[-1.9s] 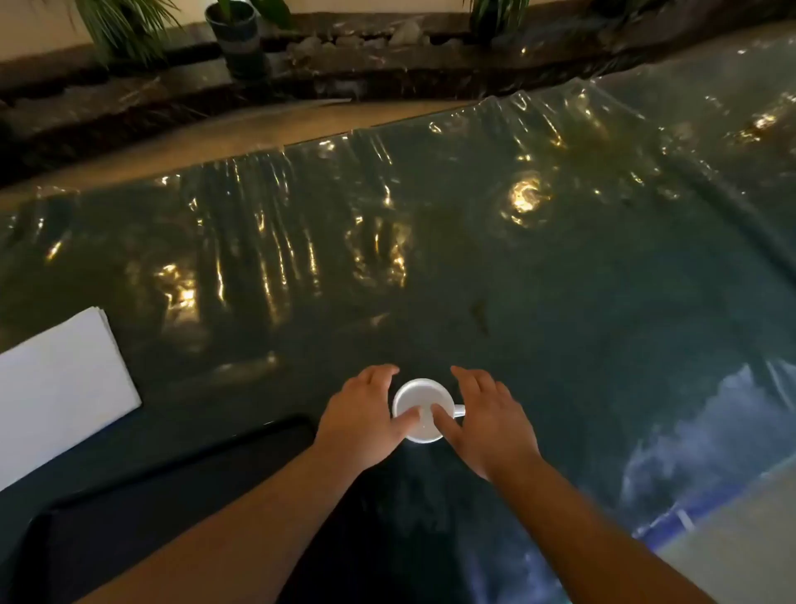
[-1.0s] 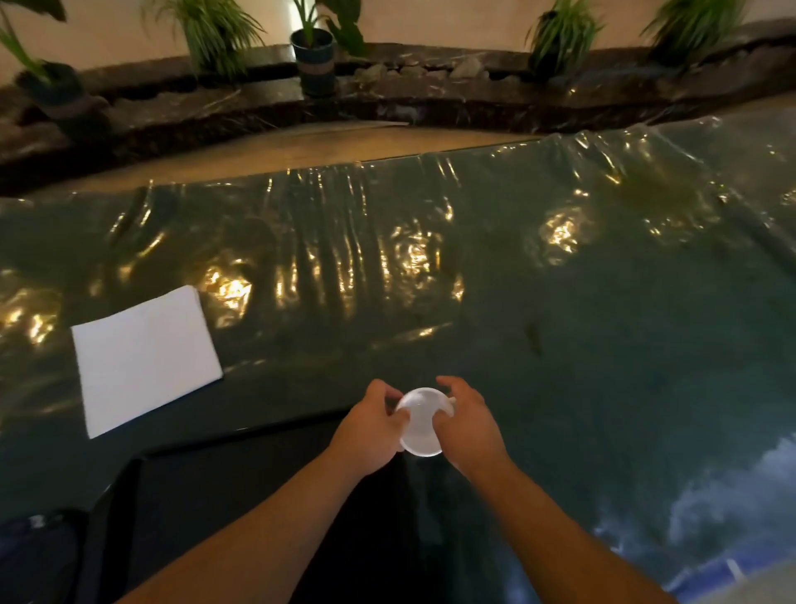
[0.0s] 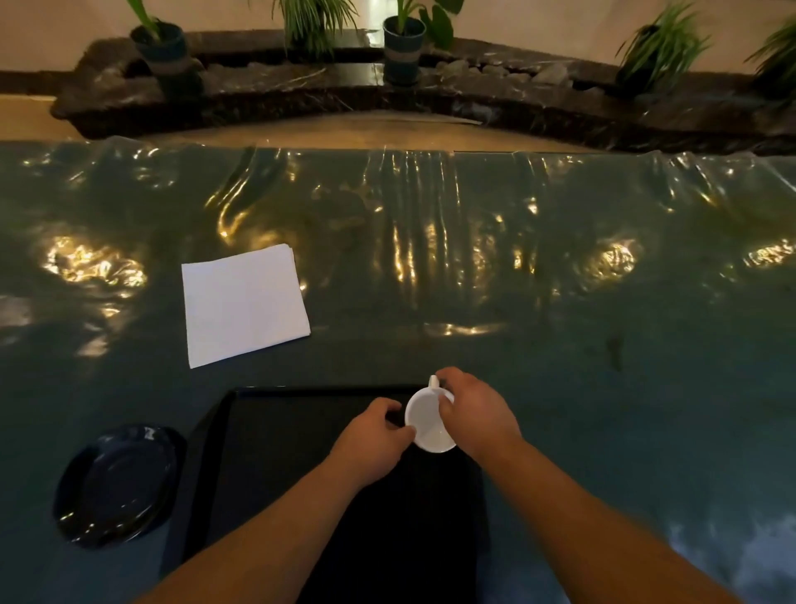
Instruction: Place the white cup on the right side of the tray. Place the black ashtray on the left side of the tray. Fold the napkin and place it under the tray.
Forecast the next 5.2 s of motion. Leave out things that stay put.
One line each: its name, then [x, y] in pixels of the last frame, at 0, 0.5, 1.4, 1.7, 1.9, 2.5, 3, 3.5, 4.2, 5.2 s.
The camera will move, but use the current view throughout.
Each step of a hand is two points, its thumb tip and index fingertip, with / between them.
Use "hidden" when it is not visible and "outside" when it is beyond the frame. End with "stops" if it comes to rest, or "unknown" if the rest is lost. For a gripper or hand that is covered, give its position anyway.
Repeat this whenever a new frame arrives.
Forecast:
round black ashtray: [118, 486] [118, 486] [118, 486] [111, 486] [109, 484] [219, 434] [269, 443] [261, 441] [244, 444] [244, 444]
left hand: [413, 424]/[400, 404] [304, 420]/[273, 370] [75, 510]/[42, 471] [75, 525]/[60, 491] [73, 514]/[59, 495] [174, 448]/[173, 427] [248, 445]/[240, 420] [269, 480]/[259, 436] [219, 388]/[202, 369] [190, 348]/[180, 364]
right hand: [445, 396]/[438, 378] [324, 394]/[345, 340] [116, 483]/[135, 421] [99, 497]/[116, 436] [96, 485]/[115, 431] [262, 412]/[259, 394] [309, 434]/[317, 411] [291, 445]/[304, 415] [293, 367]/[301, 342] [272, 311]/[273, 305]

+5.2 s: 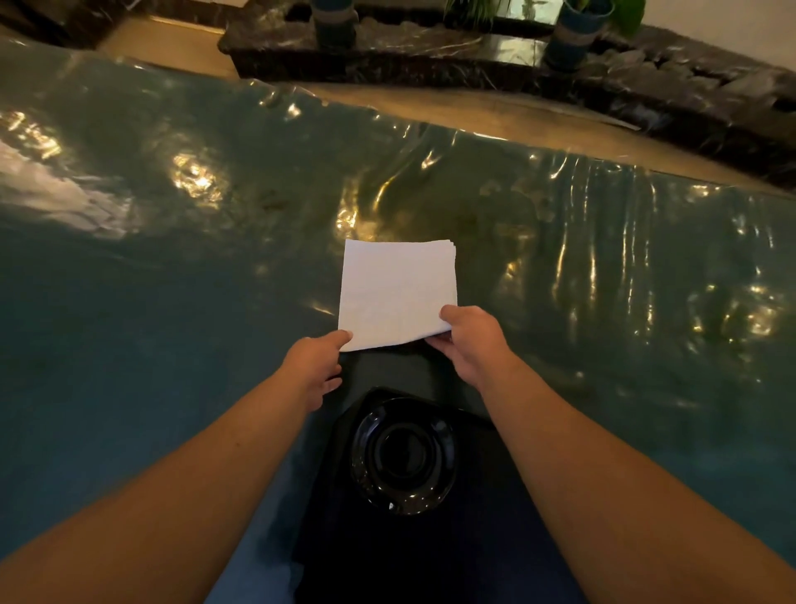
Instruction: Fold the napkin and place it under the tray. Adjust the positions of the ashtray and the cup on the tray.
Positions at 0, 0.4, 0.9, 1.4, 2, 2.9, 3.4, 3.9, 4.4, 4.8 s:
white napkin: [397, 293] [400, 319] [433, 397] [445, 381] [489, 398] [479, 460] [445, 557] [423, 563] stops
left hand: [349, 333]/[328, 341] [324, 316]/[365, 348] [397, 392]/[400, 387] [405, 376]/[415, 368] [435, 367]/[438, 369] [432, 485]/[438, 461] [407, 546]/[385, 565] [408, 514]/[395, 465] [410, 481]/[404, 420] [407, 476]/[407, 417]
right hand: [439, 317]/[439, 310] [441, 347]/[436, 325] [506, 448]/[483, 411] [519, 429]/[512, 415] [595, 394]/[574, 391] [579, 528]/[581, 485] outside [460, 544]/[457, 509] [417, 490]/[405, 441] [417, 485]/[404, 434]

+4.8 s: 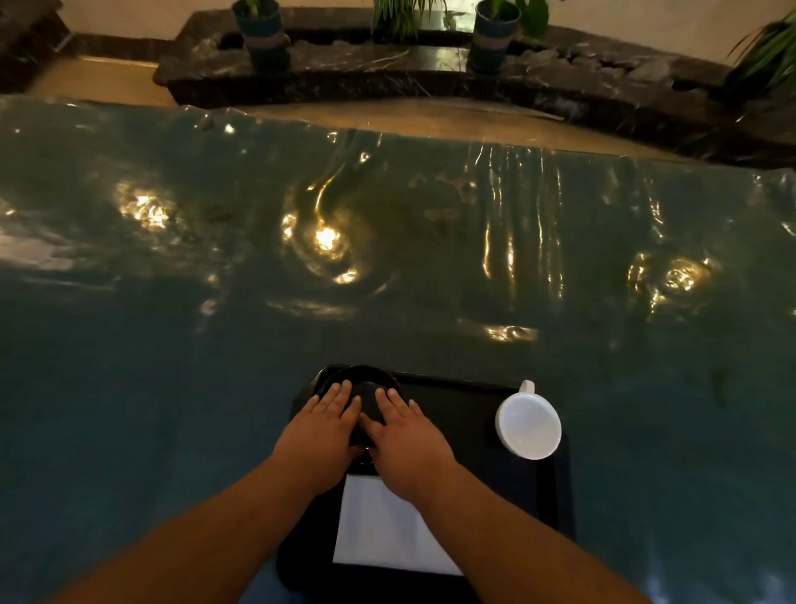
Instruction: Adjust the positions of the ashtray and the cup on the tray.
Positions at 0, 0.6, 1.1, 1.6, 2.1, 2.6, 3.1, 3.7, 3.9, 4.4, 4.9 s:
round black ashtray: [361, 411] [365, 411] [378, 408] [394, 410] [413, 412] [429, 414] [436, 416] [450, 417] stops
left hand: [364, 436]/[360, 386] [366, 433]/[361, 384] [376, 435]/[371, 386] [387, 437]/[384, 387] [400, 439]/[400, 389] [412, 439]/[414, 390] [418, 442]/[423, 392] [448, 420]/[439, 405] [498, 398]/[482, 390] [514, 407]/[499, 405] [541, 420]/[502, 395]
right hand: [373, 442]/[358, 401] [374, 441]/[359, 400] [381, 445]/[368, 402] [394, 449]/[380, 405] [407, 450]/[396, 407] [419, 446]/[410, 407] [428, 449]/[419, 410] [471, 428]/[462, 420] [561, 418]/[569, 398] [555, 425]/[559, 431] [565, 397]/[569, 407]

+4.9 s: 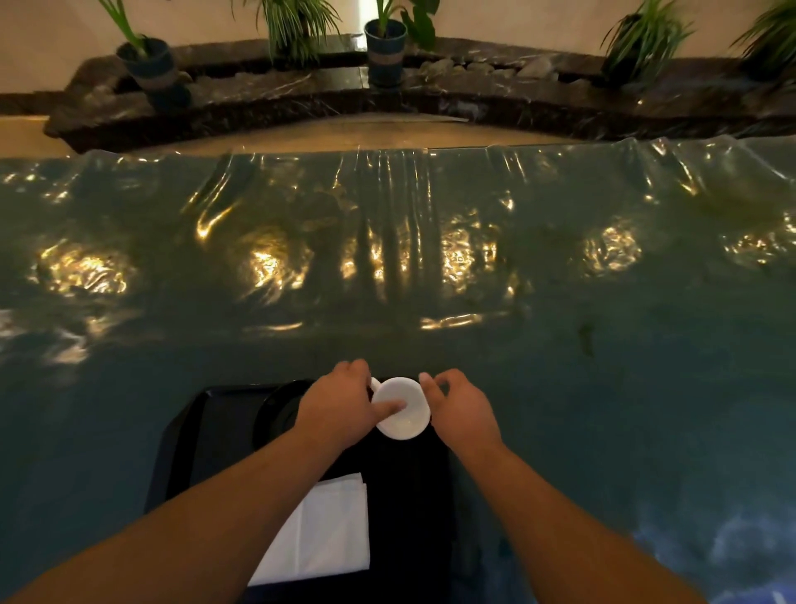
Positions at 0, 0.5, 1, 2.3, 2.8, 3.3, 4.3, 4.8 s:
white cup: [400, 407] [401, 407] [401, 409] [400, 406] [395, 403] [373, 399] [325, 398] [326, 398]
round black ashtray: [286, 417] [286, 417] [286, 417] [286, 417] [286, 417] [286, 417] [253, 428] [261, 428]
left hand: [401, 403]/[368, 387] [380, 397]/[364, 396] [385, 394]/[368, 397] [378, 399]/[367, 413] [349, 404]/[332, 403] [313, 449]/[313, 398] [270, 457]/[286, 404] [281, 452]/[287, 402]
right hand: [424, 376]/[437, 385] [427, 399]/[428, 403] [420, 408]/[430, 410] [421, 392]/[426, 401] [394, 405]/[414, 366] [361, 430]/[372, 363] [307, 430]/[329, 366] [307, 429]/[330, 367]

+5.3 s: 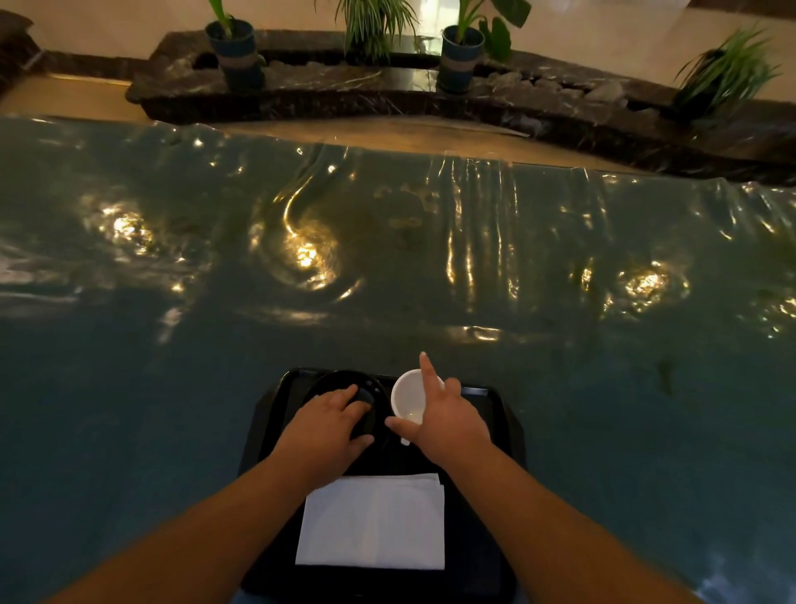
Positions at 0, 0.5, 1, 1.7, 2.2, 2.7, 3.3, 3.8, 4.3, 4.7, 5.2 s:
white napkin: [372, 521] [372, 521] [376, 518] [371, 495] [369, 495] [368, 495] [368, 495] [368, 493] [374, 491] stops
left hand: [373, 434]/[369, 400] [333, 539]/[338, 516] [321, 542]/[333, 516] [318, 511]/[325, 493] [315, 511]/[320, 490] [368, 446]/[357, 390] [373, 453]/[372, 399] [325, 508]/[318, 508] [325, 515]/[327, 499] [327, 516]/[327, 498] [334, 521]/[329, 505]
right hand: [390, 418]/[427, 353] [427, 536]/[416, 502] [428, 550]/[417, 522] [422, 513]/[411, 485] [420, 518]/[412, 488] [397, 420]/[427, 353] [412, 427]/[421, 362] [414, 514]/[404, 482] [424, 529]/[413, 494] stops

